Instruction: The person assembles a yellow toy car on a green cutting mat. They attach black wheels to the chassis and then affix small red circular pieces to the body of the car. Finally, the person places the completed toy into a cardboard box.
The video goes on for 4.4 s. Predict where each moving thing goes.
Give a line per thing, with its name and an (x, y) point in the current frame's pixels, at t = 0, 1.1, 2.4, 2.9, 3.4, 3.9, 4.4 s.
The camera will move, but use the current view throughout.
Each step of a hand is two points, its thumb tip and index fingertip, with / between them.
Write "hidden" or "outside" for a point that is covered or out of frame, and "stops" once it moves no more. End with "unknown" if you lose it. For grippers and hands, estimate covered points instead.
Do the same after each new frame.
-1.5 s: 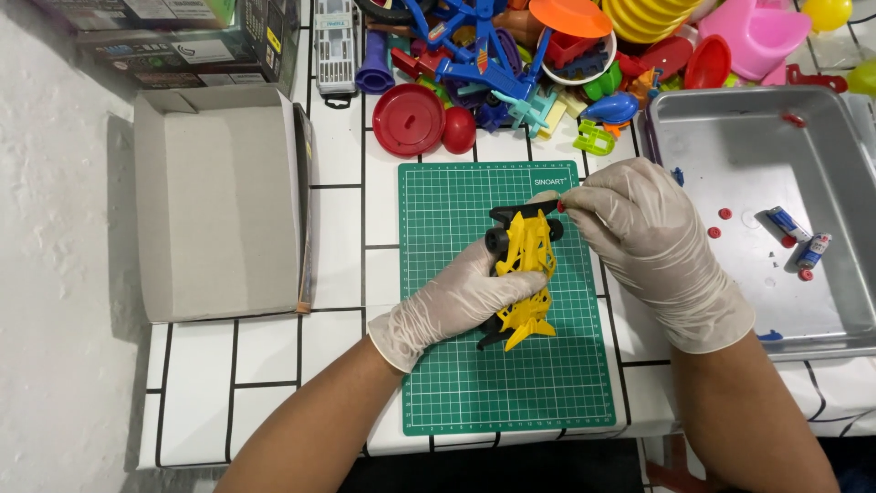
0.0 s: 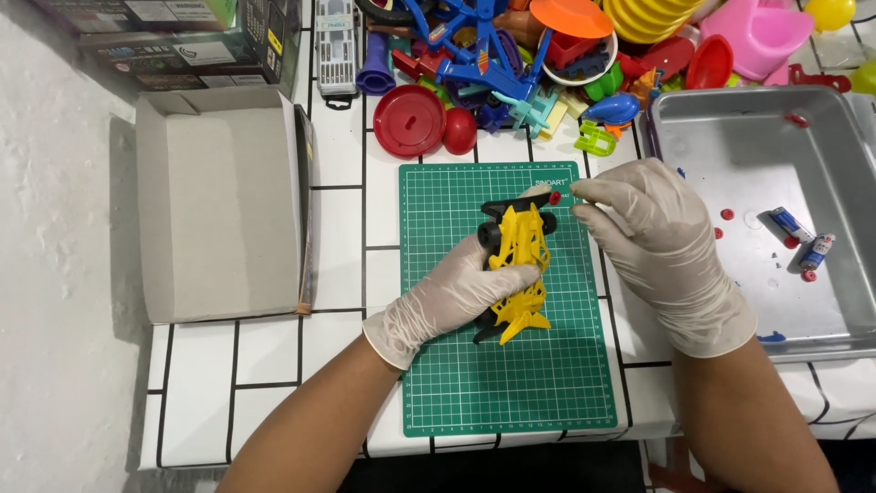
yellow toy car: (517, 271) (467, 224) (510, 262) (513, 263) stops
small red roller: (554, 197) (485, 144) (542, 191) stops
left hand: (539, 268)/(549, 214) (485, 212)/(487, 189) (537, 259)/(544, 232) (538, 260)/(544, 235) stops
right hand: (578, 201)/(580, 186) (523, 217)/(519, 207) (555, 185)/(556, 182) (547, 190)/(551, 187) stops

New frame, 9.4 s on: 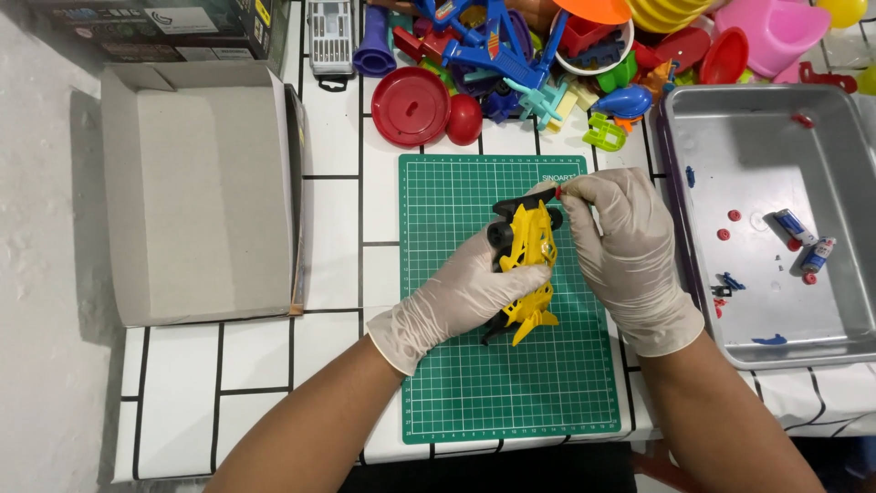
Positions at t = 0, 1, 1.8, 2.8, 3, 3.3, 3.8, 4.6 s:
yellow toy car: (526, 270) (530, 272) (526, 270) (525, 283) (517, 297) (517, 326) stops
small red roller: (558, 192) (561, 193) (569, 194) (588, 221) (593, 258) (597, 306) (593, 313) (593, 305)
small red roller: (809, 278) (809, 278) hidden (709, 249) (623, 232) (559, 239) (544, 250) (541, 244)
left hand: (552, 273)/(554, 230) (554, 274)/(552, 231) (542, 263)/(550, 231) (545, 273)/(557, 252) (533, 286)/(550, 287) (536, 330)/(550, 313) (535, 337)/(550, 324) (537, 321)/(540, 316)
right hand: (572, 189)/(570, 194) (571, 187)/(572, 194) (820, 274)/(813, 261) (693, 260)/(703, 231) (618, 242)/(611, 211) (553, 243)/(542, 217) (547, 258)/(532, 233) (603, 244)/(607, 221)

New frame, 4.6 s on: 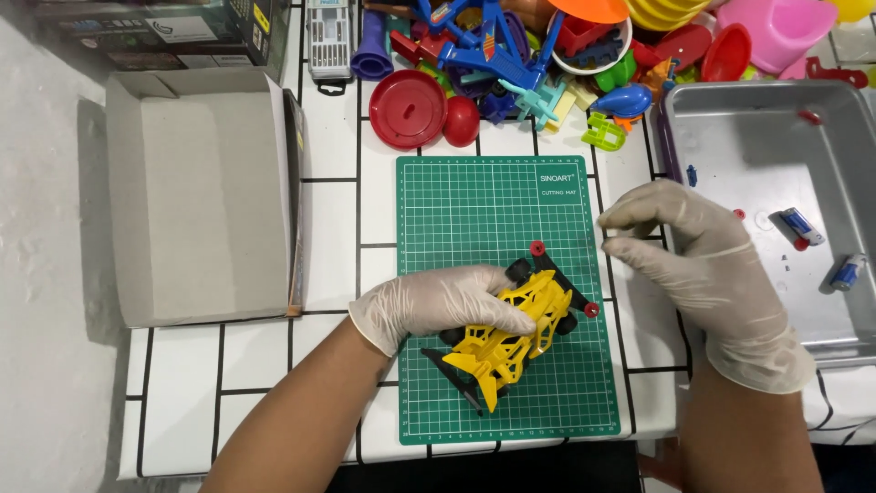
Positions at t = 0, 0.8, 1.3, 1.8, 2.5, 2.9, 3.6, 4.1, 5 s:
left hand: (533, 326)/(538, 321) (539, 331)/(559, 308) (538, 334)/(558, 302) (543, 331)/(546, 264) (538, 333)/(568, 280) (539, 335)/(568, 279) (541, 338)/(569, 285) stops
right hand: (601, 248)/(604, 224) (802, 264)/(795, 254) (791, 259)/(783, 255) (693, 245)/(693, 242) (557, 249)/(552, 245) (556, 250)/(546, 245) (555, 253)/(548, 246) (558, 258)/(548, 247) (553, 260)/(545, 248)

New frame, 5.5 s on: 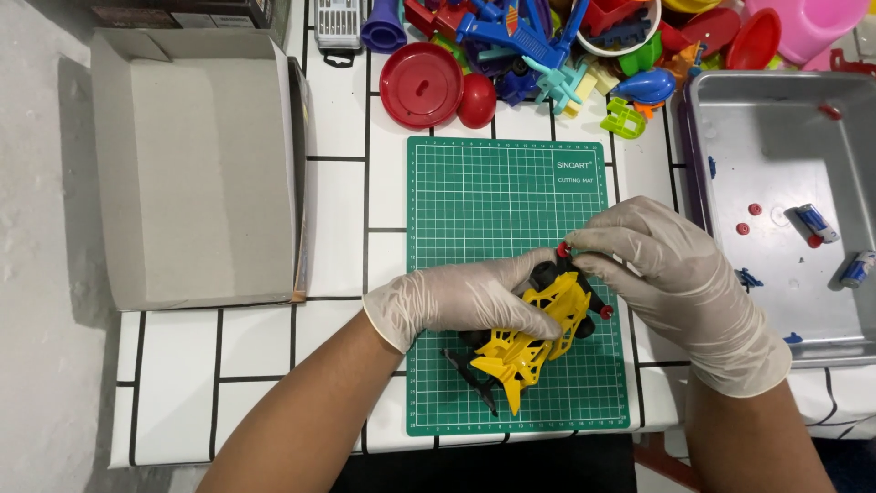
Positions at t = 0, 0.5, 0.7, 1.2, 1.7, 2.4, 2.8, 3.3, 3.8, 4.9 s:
yellow toy car: (534, 334) (533, 335) (534, 336) (532, 336) (535, 338) (534, 333) (535, 296) (529, 237) (516, 208) (491, 190)
small red roller: (606, 312) (604, 312) (604, 312) (605, 313) (608, 316) (615, 311) (615, 254) (574, 168) (530, 121) (513, 104)
small red roller: (563, 251) (560, 252) (560, 252) (559, 253) (560, 254) (565, 249) (546, 206) (494, 161) (450, 149) (430, 128)
small red roller: (814, 241) (814, 241) (814, 241) (814, 241) (814, 241) (814, 241) (811, 242) (807, 244) hidden (557, 254)
left hand: (561, 333)/(586, 268) (560, 333)/(584, 275) (561, 333)/(584, 275) (560, 335)/(585, 276) (564, 338)/(583, 283) (569, 331)/(573, 263) (559, 286)/(566, 252) (537, 223)/(536, 190) (512, 198)/(506, 161) (499, 173)/(503, 162)
right hand: (578, 255)/(574, 235) (579, 249)/(567, 235) (574, 249)/(568, 237) (581, 252)/(568, 239) (569, 251)/(568, 246) (673, 258)/(680, 224) (813, 272)/(802, 251) (829, 257)/(806, 241) (827, 253)/(820, 253) (550, 266)/(557, 244)

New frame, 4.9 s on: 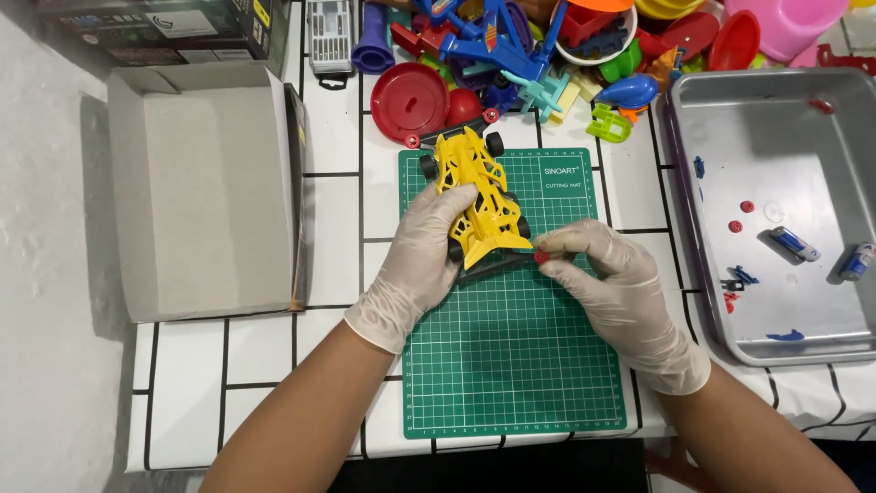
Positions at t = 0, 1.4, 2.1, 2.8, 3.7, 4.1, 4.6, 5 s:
small red roller: (490, 115) (491, 110) (467, 98) (472, 101) (483, 108) (474, 102) stops
small red roller: (412, 141) (411, 137) (393, 138) (398, 139) (409, 139) stops
small red roller: (541, 256) (537, 255) (533, 236) (533, 239) (546, 242) (540, 231) stops
left hand: (479, 180)/(484, 170) (477, 179)/(481, 165) (461, 170)/(460, 156) (453, 177)/(460, 157) (479, 189)/(481, 160) (486, 186)/(475, 156) (489, 188)/(483, 164) (493, 185)/(485, 163)
right hand: (535, 268)/(540, 246) (532, 267)/(536, 245) (609, 251)/(616, 227) (806, 268)/(801, 250) (660, 264)/(664, 250) (556, 232)/(558, 226) (554, 229)/(553, 231) (551, 224)/(552, 228)

